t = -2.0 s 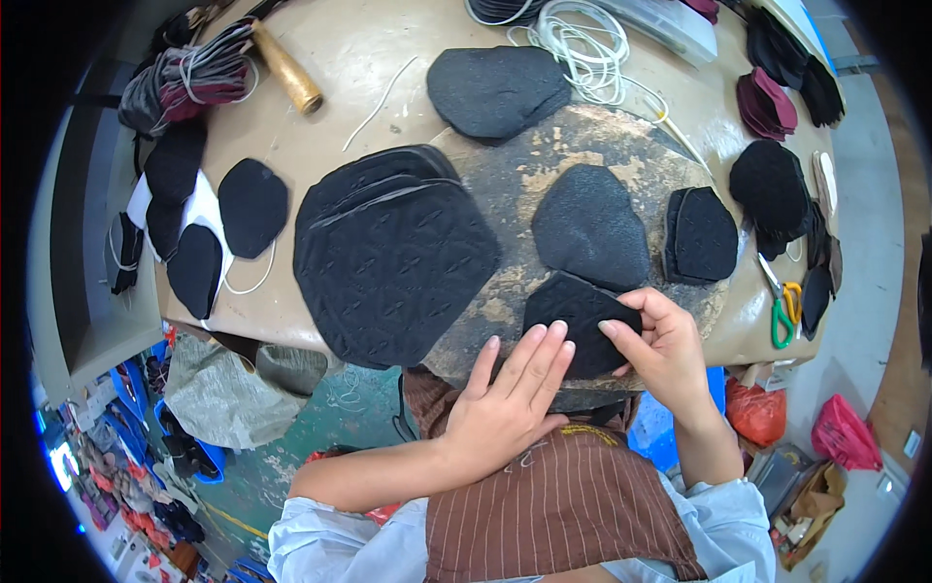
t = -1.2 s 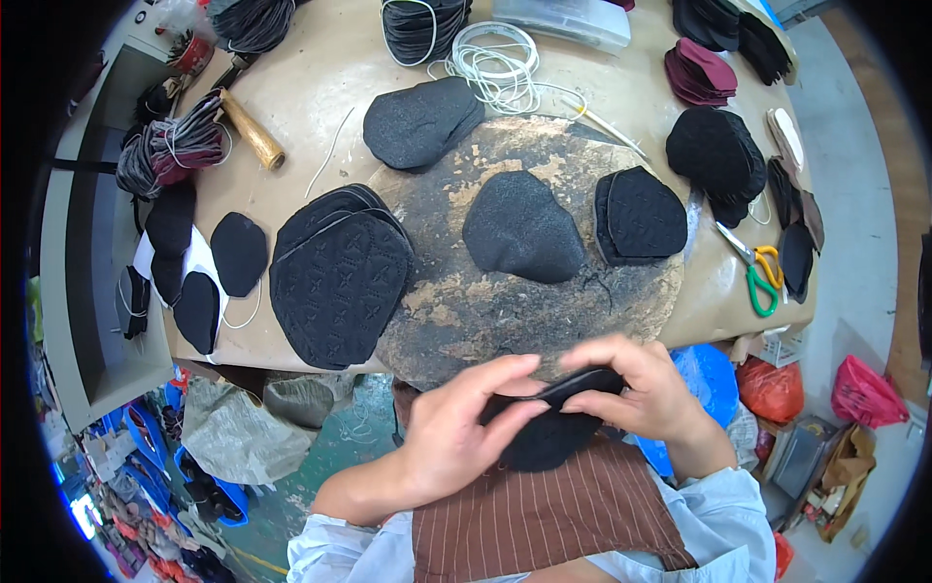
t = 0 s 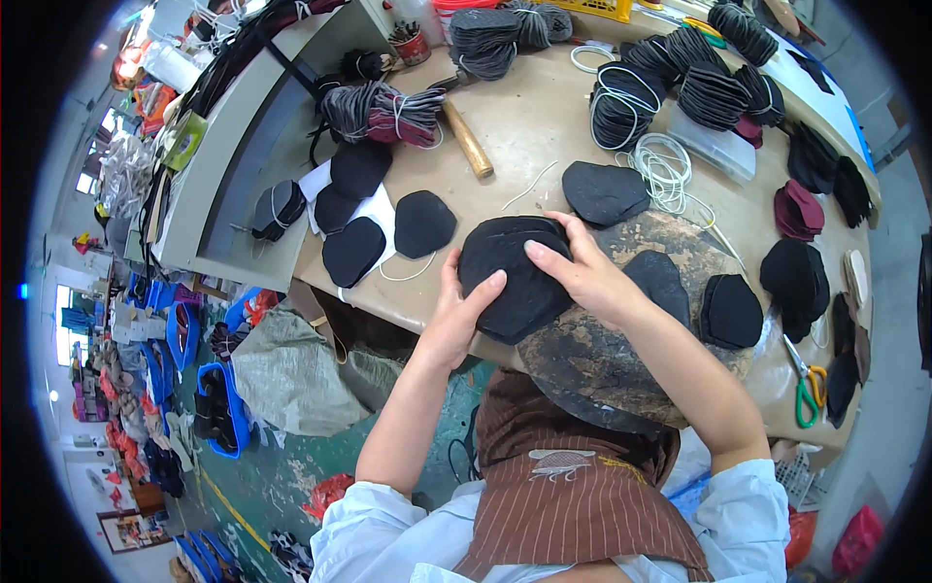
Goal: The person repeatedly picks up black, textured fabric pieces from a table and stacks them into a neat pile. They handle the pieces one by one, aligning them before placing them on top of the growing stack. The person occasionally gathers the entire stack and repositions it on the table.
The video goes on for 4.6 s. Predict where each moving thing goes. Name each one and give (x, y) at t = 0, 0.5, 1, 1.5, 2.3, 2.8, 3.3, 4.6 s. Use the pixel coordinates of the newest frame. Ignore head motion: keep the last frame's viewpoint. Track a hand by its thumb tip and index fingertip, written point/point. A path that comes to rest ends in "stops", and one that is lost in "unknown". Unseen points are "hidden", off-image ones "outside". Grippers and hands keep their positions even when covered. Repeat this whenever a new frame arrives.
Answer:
thick stack of black fabric pads: (515, 277) (569, 316) (570, 323) (600, 341) (519, 265) (600, 278) (515, 183) (674, 47)
white elastic band: hidden hidden hidden (679, 198) (641, 193) (695, 262) (578, 199) (680, 19)
left hand: (503, 277)/(463, 253) (550, 393)/(493, 260) (555, 404)/(516, 271) (570, 388)/(569, 291) (491, 247)/(538, 225) (545, 269)/(585, 244) (496, 203)/(510, 171) (593, 233)/(601, 195)
right hand: (531, 248)/(546, 218) (588, 391)/(628, 252) (561, 413)/(539, 321) (702, 206)/(713, 204) (640, 199)/(640, 208) (681, 325)/(656, 179) (740, 331)/(682, 234) (746, 117)/(719, 95)

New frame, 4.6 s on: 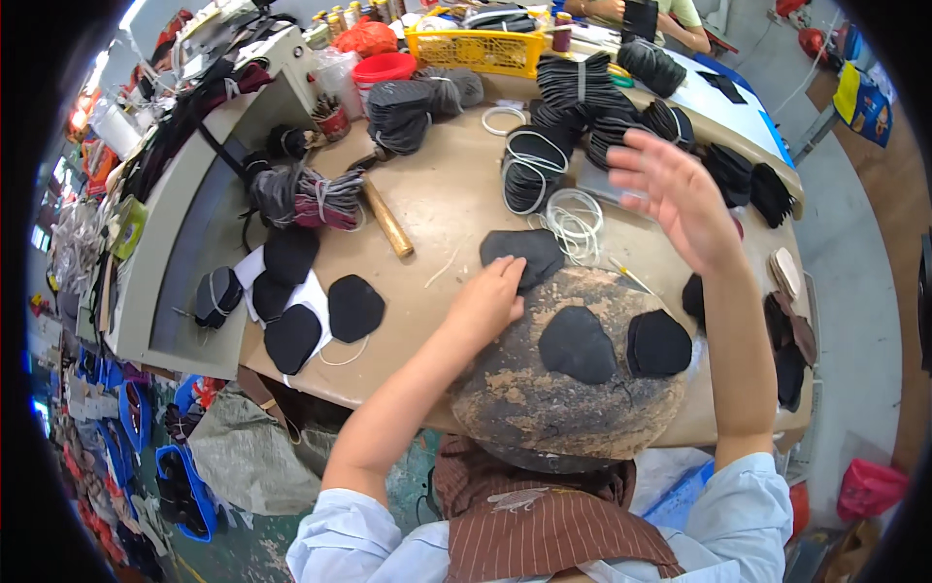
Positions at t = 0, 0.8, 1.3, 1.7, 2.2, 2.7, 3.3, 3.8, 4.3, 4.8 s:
stack of dark grey foam pieces: (521, 257) (551, 378) (554, 331) stops
black embossed fabric piece: (660, 344) (655, 341) (672, 351) (685, 387) (585, 432) (568, 413) (566, 412) (570, 413) (556, 423) (457, 347)
dark grey foam piece: hidden hidden (555, 333) (564, 365) (563, 407) (563, 407) (563, 407) (568, 409) (558, 413) hidden
left hand: (514, 295)/(518, 258) (522, 419)/(546, 396) (535, 377)/(549, 354) (544, 416)/(559, 397) (547, 488)/(553, 455) (535, 489)/(542, 462) (532, 480)/(552, 454) (547, 482)/(544, 457) (550, 435)/(522, 388) (541, 392)/(560, 381)
right hand: (646, 169)/(622, 148) (659, 337)/(675, 307) (689, 354)/(697, 338) (701, 382)/(701, 369) (605, 416)/(605, 404) (587, 404)/(588, 391) (585, 405)/(586, 393) (581, 402)/(586, 394) (595, 425)/(610, 406) (661, 358)/(680, 332)

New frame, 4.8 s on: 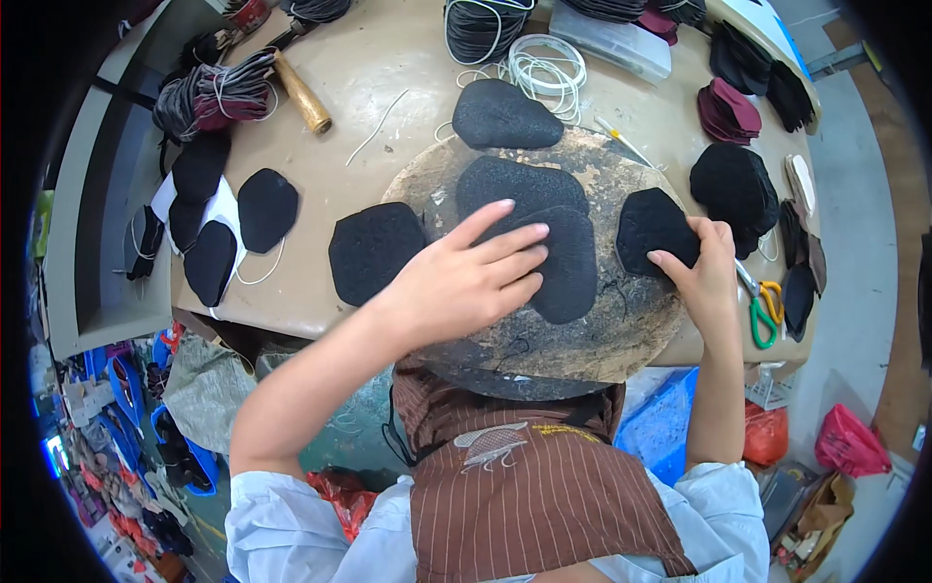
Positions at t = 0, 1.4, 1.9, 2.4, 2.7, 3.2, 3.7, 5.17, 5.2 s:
black embossed fabric piece: (655, 233) (573, 335) (572, 332) (456, 286) (374, 235) stops
black embossed fabric piece: hidden hidden hidden hidden (719, 174) (656, 204) (656, 204) (554, 315) (554, 314)
dark grey foam piece: (553, 262) (565, 331) (569, 330) (458, 285) hidden hidden hidden hidden hidden
dark grey foam piece: hidden (523, 212) (523, 212) (523, 212) (517, 214) (546, 265) (558, 305) stops
left hand: (505, 293)/(530, 278) (511, 406)/(521, 372) (540, 425)/(534, 375) (438, 275)/(393, 223) (467, 263)/(476, 215) (535, 317)/(544, 293) (535, 409)/(537, 355) (517, 401)/(532, 358) (518, 401)/(532, 358)
right hand: (662, 254)/(687, 224) (588, 335)/(598, 317) (587, 330)/(602, 318) (667, 278)/(686, 260) (737, 189)/(754, 177) (673, 218)/(694, 185) (679, 215)/(693, 197) (578, 314)/(583, 296) (577, 312)/(583, 294)

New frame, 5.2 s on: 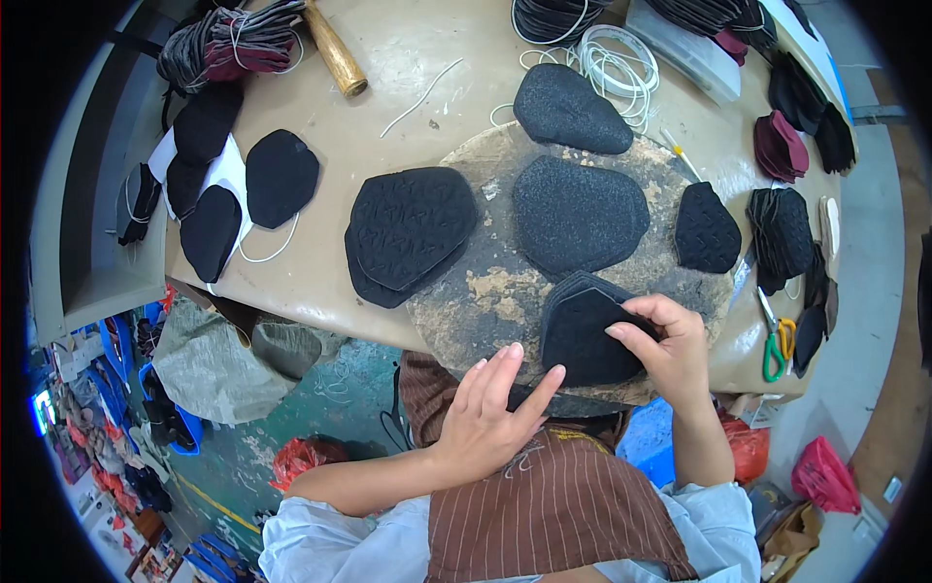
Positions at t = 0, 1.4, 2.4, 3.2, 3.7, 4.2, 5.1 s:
black embossed fabric piece: (597, 335) (411, 238) stops
black embossed fabric piece: (708, 227) (646, 327) (596, 328) (451, 271) (350, 195) stops
black embossed fabric piece: hidden hidden hidden hidden hidden (717, 266) (594, 336)
small stack of black fabric pieces: (781, 233) (781, 233) (781, 233) (781, 233) (779, 220) (706, 250) (706, 250)
dark grey foam piece: (580, 214) (580, 214) (580, 214) (444, 265) hidden hidden hidden
left hand: (536, 408)/(560, 372) (536, 420)/(555, 377) (530, 412)/(555, 368) (415, 267)/(364, 202) (548, 411)/(573, 351) (543, 430)/(567, 374) (533, 424)/(558, 385)
right hand: (612, 330)/(620, 311) (661, 317)/(674, 301) (608, 327)/(620, 314) (761, 257)/(779, 255) (788, 237)/(803, 220) (739, 262)/(750, 253) (611, 330)/(622, 313)

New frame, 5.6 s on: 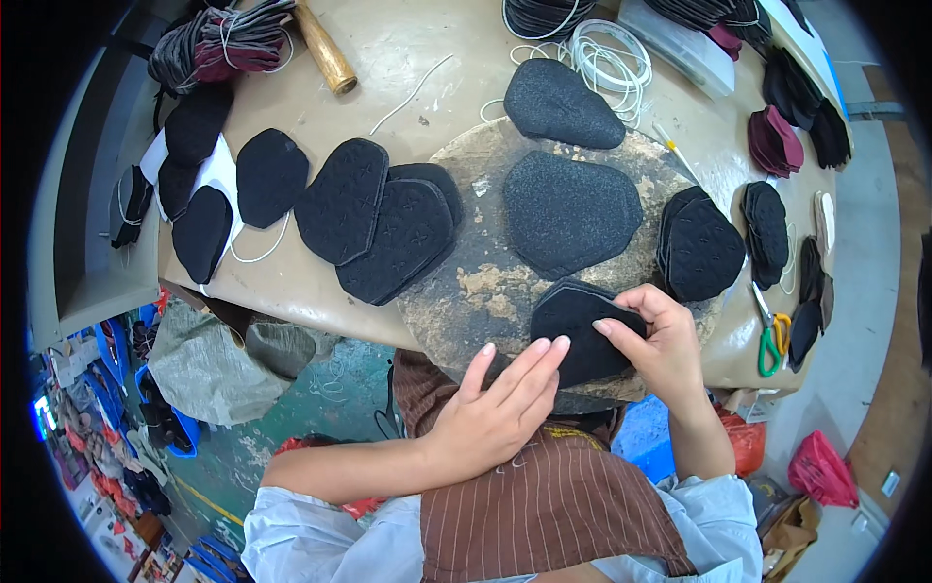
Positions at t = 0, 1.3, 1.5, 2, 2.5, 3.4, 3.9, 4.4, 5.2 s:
black embossed fabric piece: (585, 335) (387, 250) (387, 250) (387, 250) (387, 250) hidden hidden hidden hidden
black embossed fabric piece: (705, 248) (594, 337) (590, 336) (587, 331) (587, 330) (378, 218) stops
black embossed fabric piece: hidden (707, 250) (707, 250) (707, 250) (707, 250) (709, 251) (598, 339) (585, 335) (585, 341)
dark grey foam piece: hidden hidden hidden hidden (570, 208) (570, 195) (575, 338) (575, 338) (595, 333)
left hand: (530, 418)/(547, 379) (529, 423)/(543, 380) (524, 421)/(534, 381) (523, 413)/(551, 372) (579, 390)/(555, 345) (546, 260)/(554, 240) (524, 423)/(532, 381) (523, 419)/(528, 382) (574, 362)/(566, 279)
right hand: (600, 324)/(612, 309) (613, 332)/(619, 310) (602, 328)/(608, 307) (600, 322)/(605, 304) (613, 324)/(636, 319) (717, 255)/(740, 229) (617, 332)/(622, 316) (598, 333)/(606, 318) (610, 353)/(633, 339)

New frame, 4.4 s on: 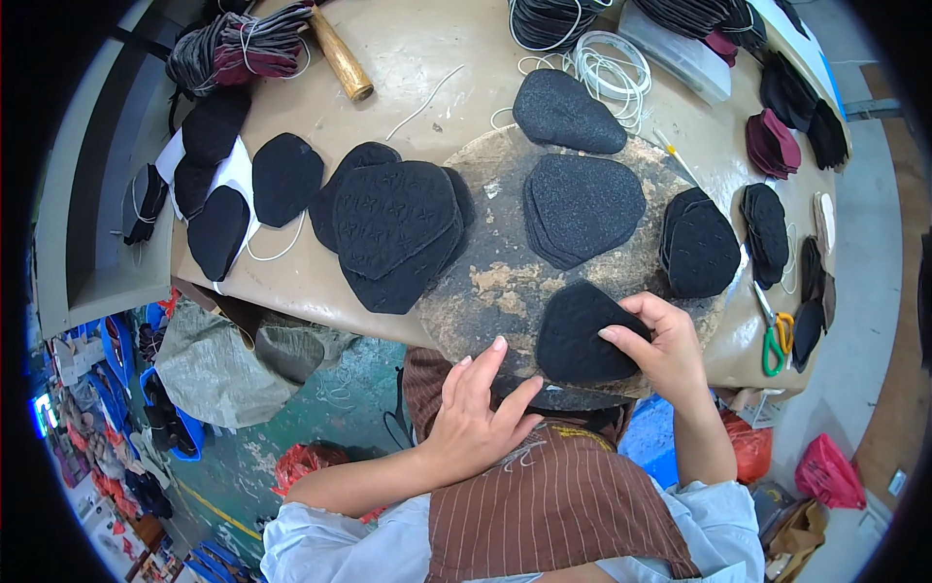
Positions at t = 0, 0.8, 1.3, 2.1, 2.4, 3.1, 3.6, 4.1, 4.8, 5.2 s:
black embossed fabric piece: (591, 332) (592, 336) (401, 221) (401, 221) (401, 221) (401, 221) (401, 221) hidden hidden hidden
black embossed fabric piece: (703, 248) (703, 248) (703, 248) (720, 293) (618, 341) (589, 328) (585, 349) (409, 238) stops
black embossed fabric piece: hidden hidden hidden hidden (705, 246) (705, 246) (705, 246) (703, 245) (686, 330) (595, 322)
dark grey foam piece: (587, 206) (587, 206) (585, 196) (599, 232) (570, 321) (579, 332) (587, 340) hidden hidden hidden
dark grey foam piece: hidden hidden hidden hidden (583, 201) (583, 201) (583, 201) (579, 197) (587, 314) (585, 314)
left hand: (532, 418)/(537, 380) (581, 359)/(573, 276) (553, 252)/(561, 223) (580, 307)/(578, 293) (540, 415)/(541, 382) (544, 423)/(550, 370) (573, 356)/(558, 269) (568, 261)/(576, 235) (546, 416)/(556, 377) (530, 409)/(533, 378)
right hand: (604, 332)/(611, 317) (616, 349)/(638, 335) (712, 265)/(734, 233) (741, 293)/(742, 281) (645, 332)/(646, 319) (609, 321)/(617, 304) (619, 344)/(635, 327) (711, 260)/(741, 228) (709, 314)/(721, 296) (614, 307)/(621, 289)

